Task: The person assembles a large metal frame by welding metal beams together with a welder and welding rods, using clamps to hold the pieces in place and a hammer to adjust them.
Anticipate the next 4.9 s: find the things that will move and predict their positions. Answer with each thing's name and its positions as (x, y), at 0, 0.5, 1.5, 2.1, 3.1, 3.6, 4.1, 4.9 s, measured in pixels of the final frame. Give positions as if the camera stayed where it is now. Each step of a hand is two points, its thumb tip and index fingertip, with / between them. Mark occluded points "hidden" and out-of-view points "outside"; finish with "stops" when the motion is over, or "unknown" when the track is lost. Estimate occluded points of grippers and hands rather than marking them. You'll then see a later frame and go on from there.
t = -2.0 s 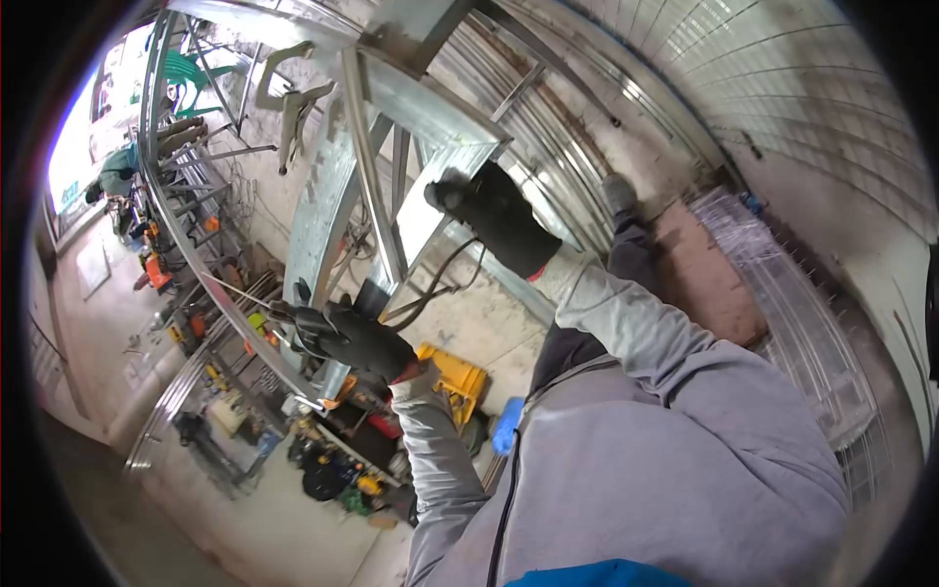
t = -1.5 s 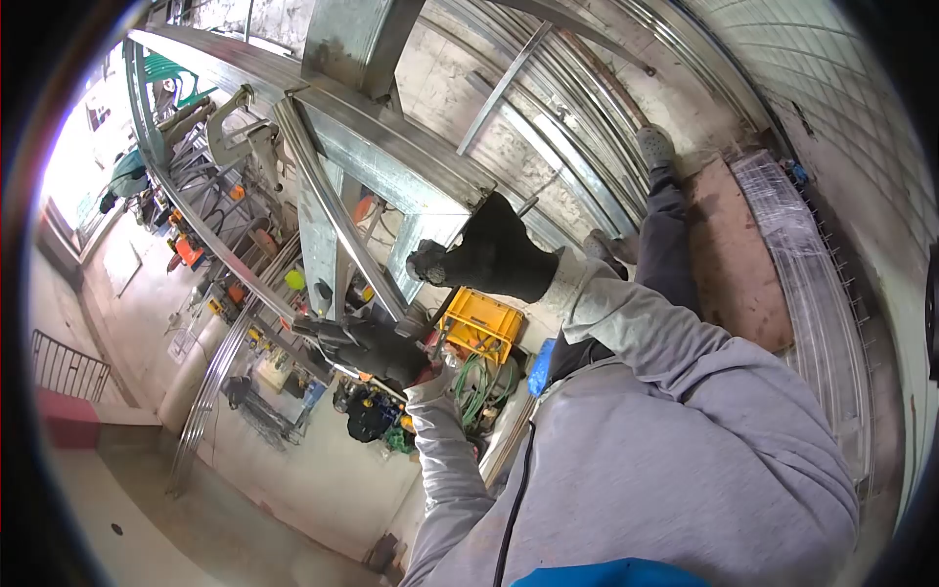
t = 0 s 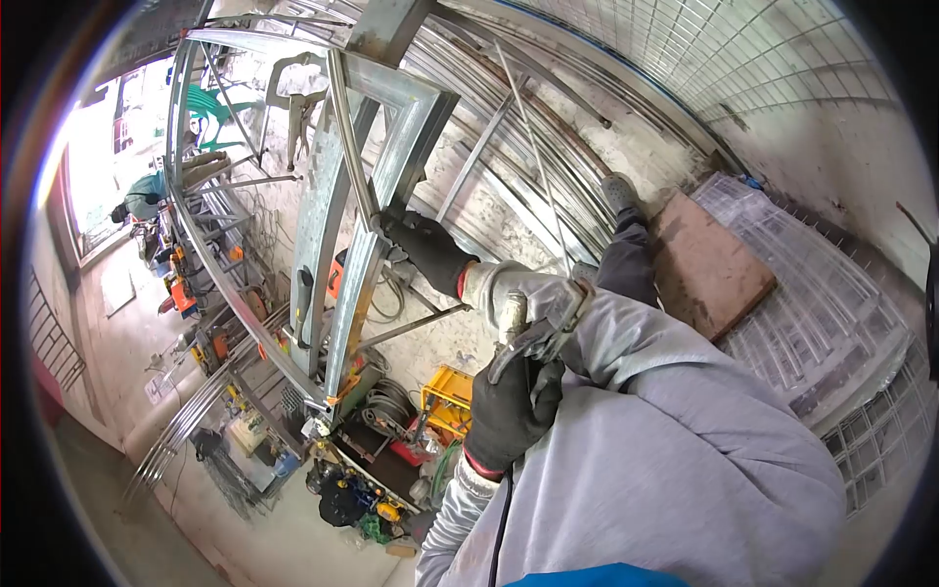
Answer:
welding electrode holder with rod: (543, 329) (558, 339) (562, 365) (566, 365) (565, 362) (569, 365) (419, 421) (341, 460)
left hand: (552, 373)/(544, 338) (573, 383)/(558, 359) (585, 390)/(565, 376) (581, 391)/(562, 369) (582, 389)/(561, 364) (585, 390)/(563, 364) (457, 446)/(447, 419) (352, 462)/(366, 438)
right hand: (380, 221)/(378, 220) (352, 263)/(358, 243) (356, 265)/(365, 245) (355, 265)/(366, 246) (357, 266)/(365, 248) (357, 264)/(364, 249) (360, 271)/(370, 267) (582, 227)/(584, 216)

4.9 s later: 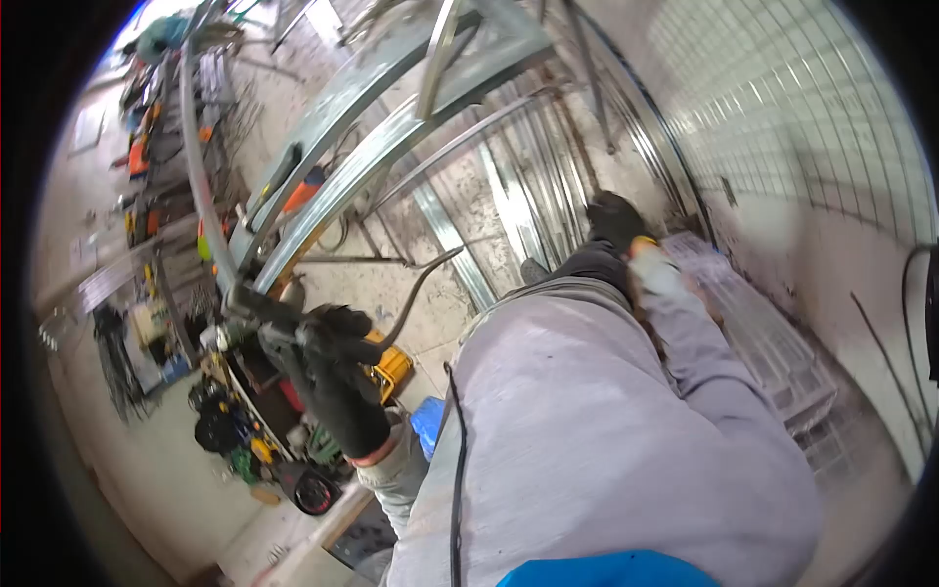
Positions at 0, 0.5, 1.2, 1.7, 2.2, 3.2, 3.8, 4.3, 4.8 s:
welding electrode holder with rod: (289, 335) (233, 302) (226, 275) (218, 307) (617, 243) (671, 312) (664, 308) (681, 322) (681, 293)
left hand: (305, 340)/(326, 319) (274, 313)/(292, 296) (220, 289)/(233, 255) (218, 328)/(249, 260) (610, 273)/(602, 241) (684, 330)/(670, 316) (672, 327)/(660, 314) (685, 335)/(670, 329) (685, 307)/(667, 304)
right hand: (584, 211)/(586, 205) (605, 122)/(596, 109) (486, 7)/outside (497, 14)/(493, 6) (615, 123)/(607, 131) (700, 221)/(690, 228) (734, 249)/(695, 245) (723, 254)/(719, 260) (722, 220)/(706, 221)

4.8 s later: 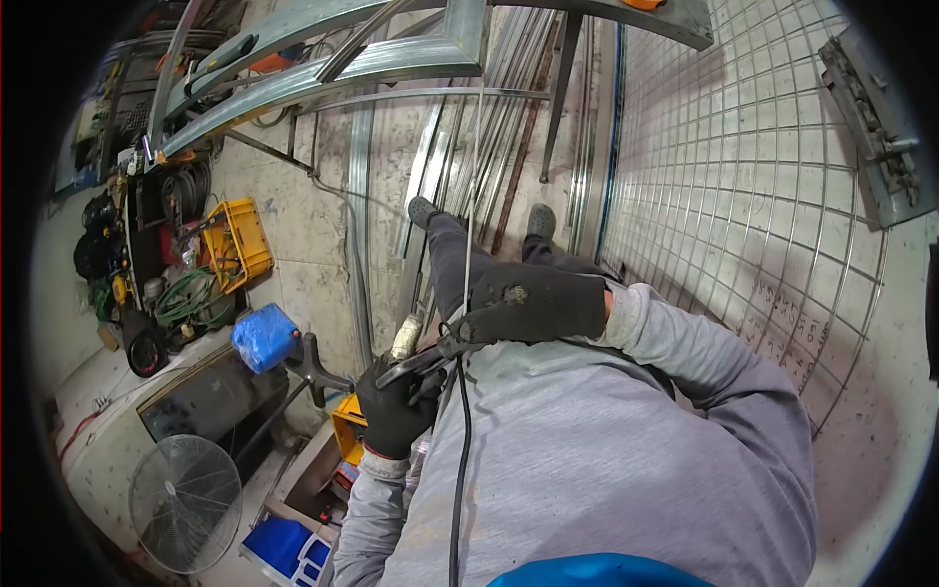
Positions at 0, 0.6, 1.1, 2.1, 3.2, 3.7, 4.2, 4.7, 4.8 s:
left hand: (439, 371)/(424, 358) (438, 366)/(426, 357) (439, 369)/(425, 357) (439, 367)/(428, 355) (427, 367)/(421, 340) stops

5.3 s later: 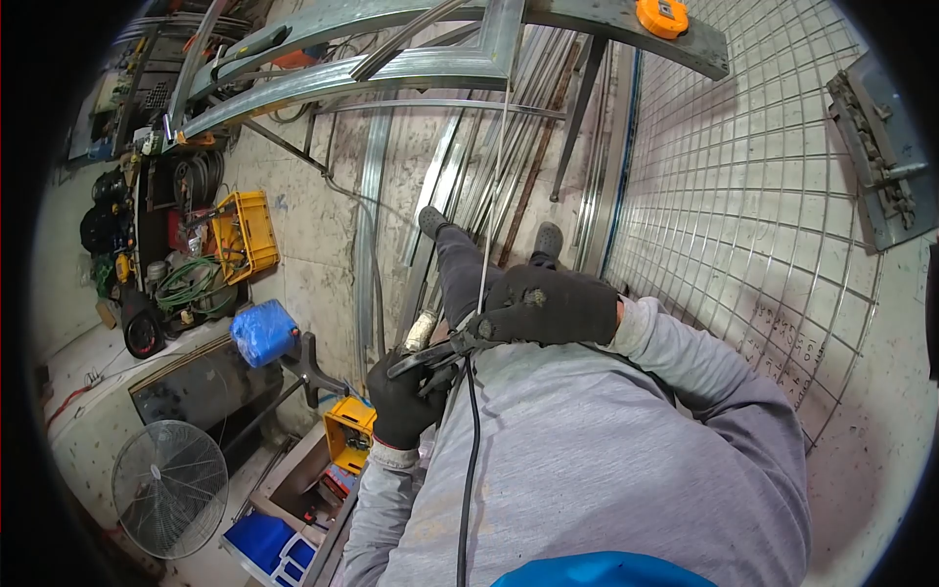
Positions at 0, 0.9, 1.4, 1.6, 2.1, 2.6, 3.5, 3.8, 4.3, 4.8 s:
right hand: (502, 335)/(481, 327) (501, 325)/(483, 316) (492, 333)/(483, 322) (492, 325)/(480, 315) (490, 338)/(494, 330) (489, 327)/(484, 323) (492, 326)/(479, 320) (493, 329)/(478, 325) (490, 333)/(480, 326) (488, 321)/(489, 328)

